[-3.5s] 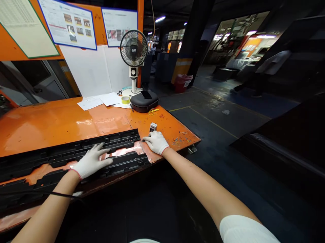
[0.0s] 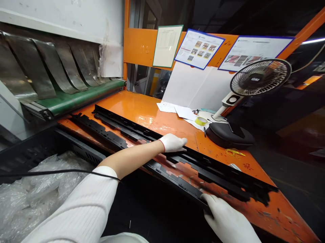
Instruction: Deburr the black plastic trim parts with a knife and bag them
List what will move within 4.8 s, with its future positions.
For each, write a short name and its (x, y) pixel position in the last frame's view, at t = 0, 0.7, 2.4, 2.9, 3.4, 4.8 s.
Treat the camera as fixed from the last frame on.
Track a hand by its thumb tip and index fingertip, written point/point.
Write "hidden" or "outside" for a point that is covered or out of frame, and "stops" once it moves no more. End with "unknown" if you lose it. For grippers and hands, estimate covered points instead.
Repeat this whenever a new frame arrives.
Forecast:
long black plastic trim part: (170, 148) (178, 146) (188, 159) (216, 180) (197, 150) (156, 129)
long black plastic trim part: (150, 166) (134, 144) (149, 155) (149, 155) (143, 150) (142, 149)
small self-inking stamp: (234, 167) (234, 167) (234, 167) (234, 167) (234, 167) (204, 171)
left hand: (185, 151)/(180, 143) (200, 153)/(197, 148) (211, 171)/(207, 170) (138, 130)/(134, 129) (151, 169)/(152, 156) (155, 166)/(147, 160)
right hand: (200, 202)/(196, 191) (203, 193)/(208, 194) unknown

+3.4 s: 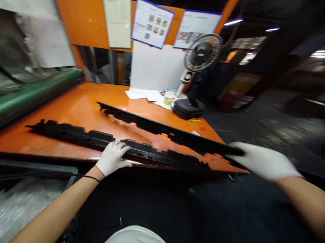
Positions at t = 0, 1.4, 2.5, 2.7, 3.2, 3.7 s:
long black plastic trim part: (165, 132) (126, 121) (126, 121) (126, 121) (131, 123) (130, 129)
small self-inking stamp: (196, 134) (176, 146) (177, 164) (190, 144) (194, 138) (194, 138)
left hand: (131, 162)/(129, 149) (134, 158)/(126, 155) (135, 158)/(129, 150) (136, 158)/(129, 150) unknown
right hand: (221, 152)/(224, 153) (175, 143)/(176, 145) (178, 169)/(174, 161) (193, 143)/(187, 144) (175, 141)/(177, 138) (181, 155)/(176, 150)

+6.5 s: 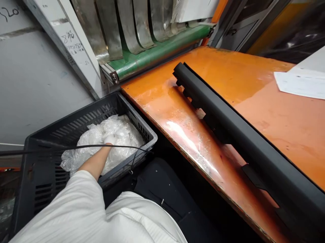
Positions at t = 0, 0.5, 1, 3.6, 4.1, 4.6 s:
long black plastic trim part: hidden hidden (270, 158) hidden hidden (250, 242)
clear bubble wrap bag: hidden (119, 55) (141, 120) hidden (117, 132) (131, 121)

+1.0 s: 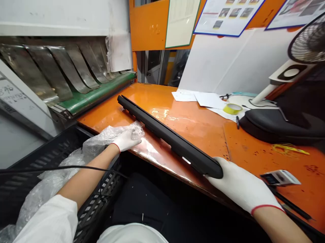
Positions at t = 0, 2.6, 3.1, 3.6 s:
long black plastic trim part: (173, 138) hidden hidden (176, 188)
clear bubble wrap bag: (99, 144) hidden (75, 162) (87, 146)

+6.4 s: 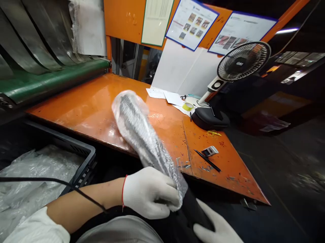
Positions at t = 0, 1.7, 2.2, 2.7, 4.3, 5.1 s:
long black plastic trim part: (175, 186) hidden hidden (177, 164) (163, 156) hidden
clear bubble wrap bag: (145, 138) (155, 130) (155, 120) (168, 139) (162, 150) hidden
left hand: (167, 210)/(168, 216) (158, 171)/(156, 161) (173, 154)/(181, 149) (186, 197)/(196, 183) (168, 151)/(167, 146) (138, 127)/(134, 122)

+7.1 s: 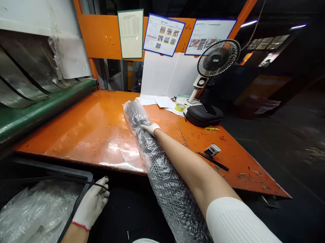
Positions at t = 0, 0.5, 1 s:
long black plastic trim part: (162, 172) (166, 182) (163, 178)
clear bubble wrap bag: (161, 169) (166, 180) (159, 173)

